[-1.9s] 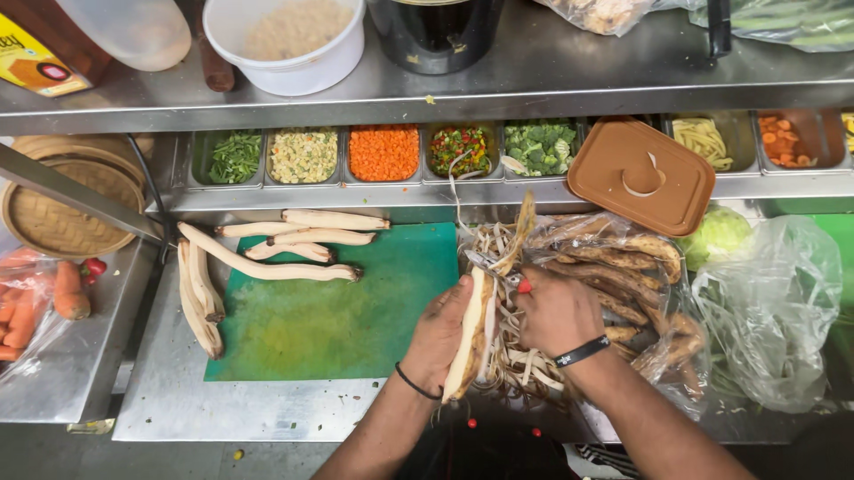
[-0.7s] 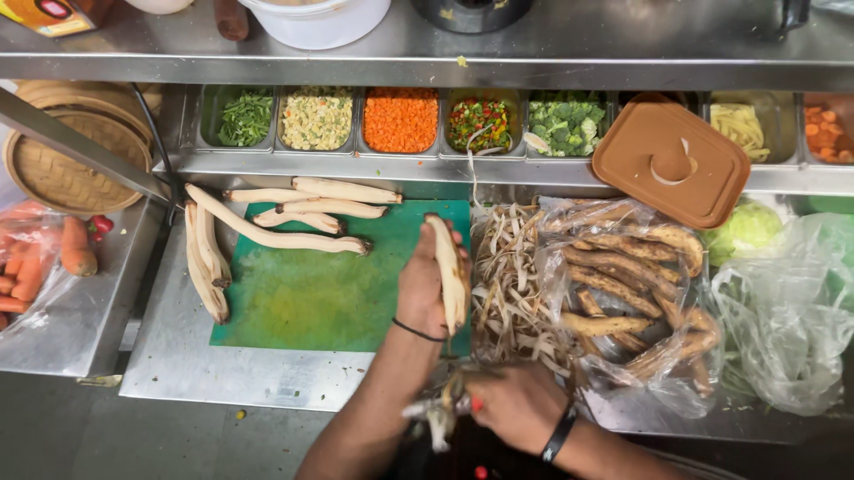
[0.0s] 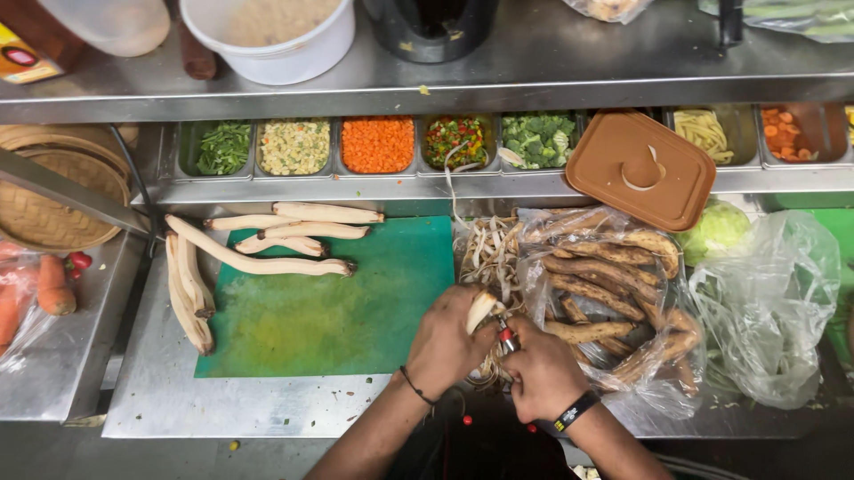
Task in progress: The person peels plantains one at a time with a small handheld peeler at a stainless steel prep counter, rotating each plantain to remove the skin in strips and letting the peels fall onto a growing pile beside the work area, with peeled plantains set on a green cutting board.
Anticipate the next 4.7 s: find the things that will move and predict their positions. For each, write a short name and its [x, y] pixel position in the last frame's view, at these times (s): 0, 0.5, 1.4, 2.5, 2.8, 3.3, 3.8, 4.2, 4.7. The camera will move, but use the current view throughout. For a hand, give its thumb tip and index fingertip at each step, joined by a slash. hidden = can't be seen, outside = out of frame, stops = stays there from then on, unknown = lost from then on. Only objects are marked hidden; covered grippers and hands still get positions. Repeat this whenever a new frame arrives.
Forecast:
red-handled peeler: [507, 336] [525, 354] [567, 341] [503, 346] [494, 346] [512, 294] [497, 360] [488, 394] [487, 372]
short plantain-like root: [480, 312] [492, 297] [466, 328] [451, 311] [461, 315] [471, 335] [448, 313] [456, 304] [460, 287]
left hand: [493, 326]/[482, 290] [496, 299]/[487, 277] [470, 265]/[483, 273] [425, 254]/[449, 261] [438, 247]/[464, 255] [458, 269]/[484, 294] [418, 252]/[443, 263] [412, 256]/[437, 264] [423, 241]/[444, 252]
right hand: [519, 384]/[512, 373] [540, 404]/[540, 401] [559, 376]/[548, 362] [520, 378]/[508, 370] [510, 370]/[508, 360] [533, 330]/[525, 321] [500, 372]/[505, 373] [499, 408]/[497, 408] [506, 386]/[507, 380]

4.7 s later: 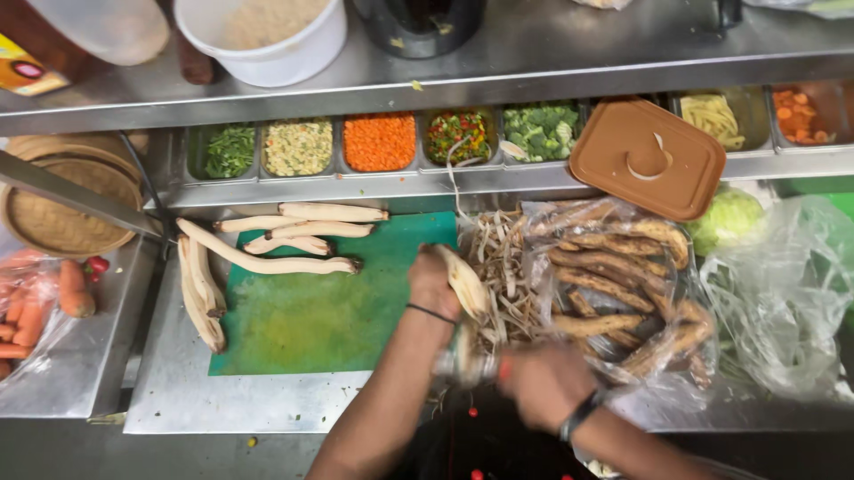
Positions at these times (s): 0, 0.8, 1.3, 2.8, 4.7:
red-handled peeler: [494, 367] [493, 340] [504, 351] [675, 379] hidden
short plantain-like root: [466, 283] [458, 326] [362, 244] stops
pile of peel strips: [506, 280] [506, 280] [506, 280] [614, 275] hidden
left hand: [427, 237]/[448, 247] [445, 261]/[468, 273] [396, 265]/[407, 264] [541, 313]/[550, 288] unknown
right hand: [512, 380]/[514, 374] [522, 362]/[516, 355] [506, 372]/[513, 379] [681, 397]/[674, 379] [680, 427]/[676, 416]

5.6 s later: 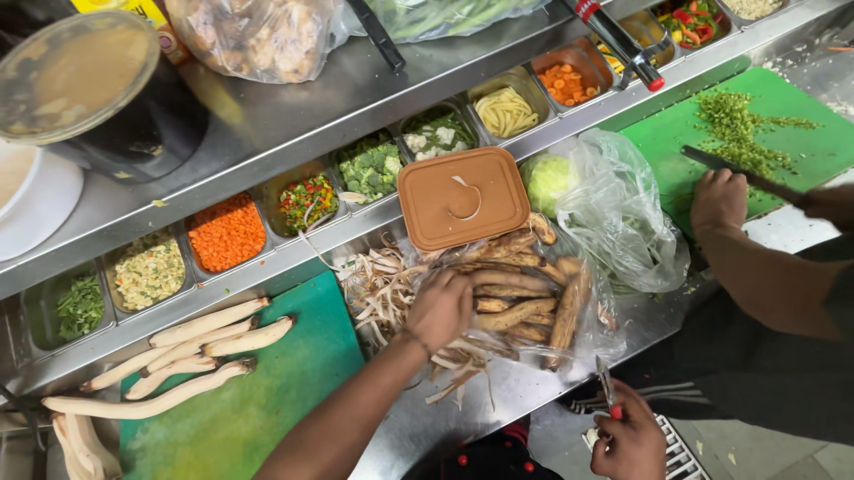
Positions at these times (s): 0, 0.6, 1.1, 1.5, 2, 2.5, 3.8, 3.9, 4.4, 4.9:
red-handled peeler: [612, 403] [613, 395] [604, 374] [494, 315] [429, 436] [435, 307] [432, 326] [426, 302] [421, 387] [425, 299]
straight plantain-like root: hidden hidden hidden [447, 376] [371, 340] [399, 382] [379, 350] [384, 363] [383, 343] [387, 365]
left hand: [468, 295]/[473, 288] [508, 273]/[504, 268] [506, 272]/[515, 251] [431, 310]/[466, 324] [342, 321]/[364, 311] [379, 335]/[401, 335] [355, 311]/[385, 322] [361, 318]/[395, 329] [357, 314]/[376, 315] [367, 314]/[396, 323]
right hand: [607, 435]/[597, 418] [607, 425]/[598, 409] [593, 402]/[585, 387] [509, 351]/[498, 340] [464, 442]/[456, 440] [452, 340]/[449, 335] [456, 359]/[441, 351] [451, 335]/[442, 326] [444, 406]/[440, 396] [449, 335]/[442, 325]

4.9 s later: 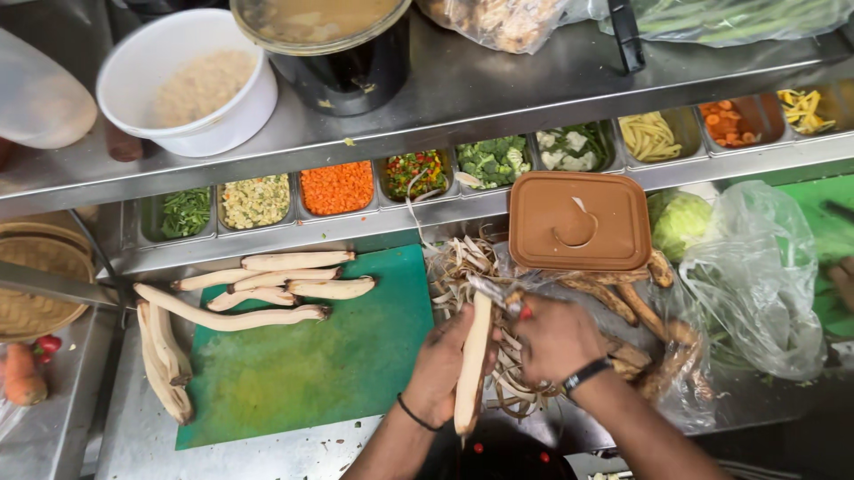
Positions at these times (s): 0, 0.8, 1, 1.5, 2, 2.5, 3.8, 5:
red-handled peeler: [515, 307] [514, 300] [501, 338] [509, 302] [481, 373] [468, 397] [505, 294] [496, 383]
straight plantain-like root: [472, 363] [474, 360] [465, 350] [470, 359] [445, 331] [441, 326] [462, 353] [402, 307]
left hand: [465, 307]/[489, 324] [460, 306]/[486, 325] [450, 299]/[473, 317] [456, 306]/[476, 331] [428, 295]/[450, 302] [426, 287]/[448, 302] [448, 304]/[470, 313] [370, 283]/[393, 282]
right hand: [531, 350]/[525, 338] [530, 342]/[526, 331] [516, 369]/[510, 359] [527, 340]/[521, 334] [504, 406]/[496, 399] [494, 420]/[492, 410] [512, 328]/[507, 319] [508, 422]/[501, 417]

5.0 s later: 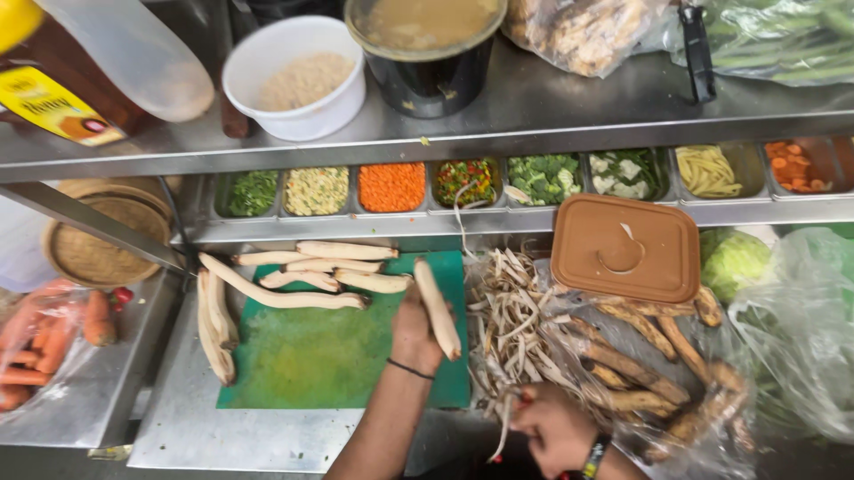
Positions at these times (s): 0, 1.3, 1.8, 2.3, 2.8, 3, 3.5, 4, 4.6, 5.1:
red-handled peeler: [520, 397] outside outside outside [692, 417] [642, 403] [574, 342] [505, 436] [526, 379] [555, 317]
straight plantain-like root: [436, 309] [348, 266] stops
long plantain-like root: hidden hidden hidden hidden [613, 409] [577, 356] [525, 393] [487, 323] [502, 351] [499, 381]
brown plastic lid: [626, 249] [626, 249] [647, 188] [643, 211] stops
left hand: [409, 282]/[430, 284] [641, 361]/[641, 341] [641, 273]/[655, 248] [604, 317]/[608, 300] [558, 390]/[582, 382] [515, 320]/[552, 310] [513, 335]/[544, 350] [470, 282]/[499, 295] [492, 299]/[513, 322] [492, 320]/[519, 344]
right hand: [528, 438]/[522, 432] [644, 475]/outside outside outside [658, 435]/[642, 426] [607, 409]/[600, 419] [584, 388]/[575, 373] [524, 457]/[523, 450] [559, 424]/[544, 407] [569, 371]/[560, 355]

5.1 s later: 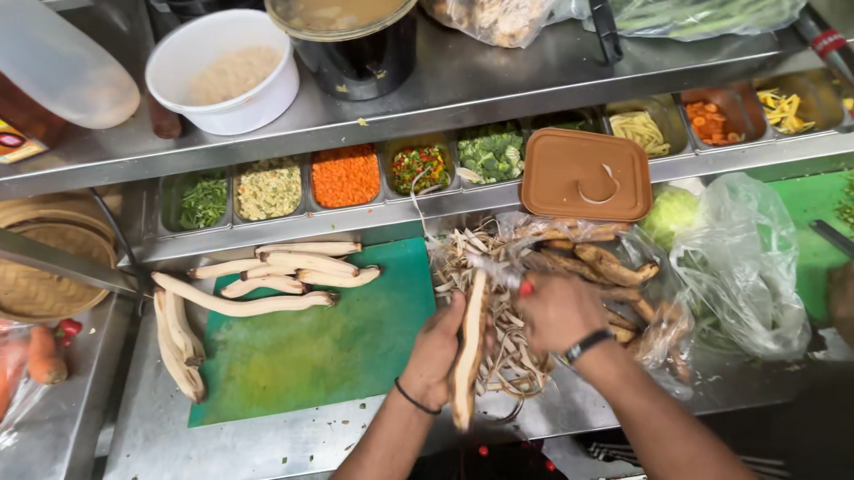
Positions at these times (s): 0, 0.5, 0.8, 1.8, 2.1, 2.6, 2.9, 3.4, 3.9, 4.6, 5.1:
red-handled peeler: [518, 284] [484, 376] [506, 269] [492, 303] [487, 389] [476, 367] [489, 355] [468, 395] [502, 333] [520, 337] [512, 339]
long plantain-like root: [470, 349] [441, 305] [461, 347] [460, 350] [425, 315] [446, 327] [441, 319] [438, 321] [439, 306] [478, 326] [470, 325]
left hand: [457, 292]/[485, 312] [424, 271]/[452, 283] [450, 300]/[478, 306] [440, 303]/[465, 312] [406, 285]/[435, 295] [435, 291]/[463, 302] [422, 282]/[455, 294] [423, 284]/[455, 299] [452, 291]/[435, 271] [498, 319]/[491, 293] [494, 320]/[477, 291]
right hand: [536, 332]/[526, 318] [508, 410]/[493, 405] [529, 307]/[520, 298] [517, 347]/[507, 337] [509, 423]/[498, 421] [505, 399]/[498, 384] [507, 394]/[493, 384] [496, 410]/[484, 400] [513, 375]/[504, 368] [538, 351]/[530, 367] [506, 366]/[514, 371]

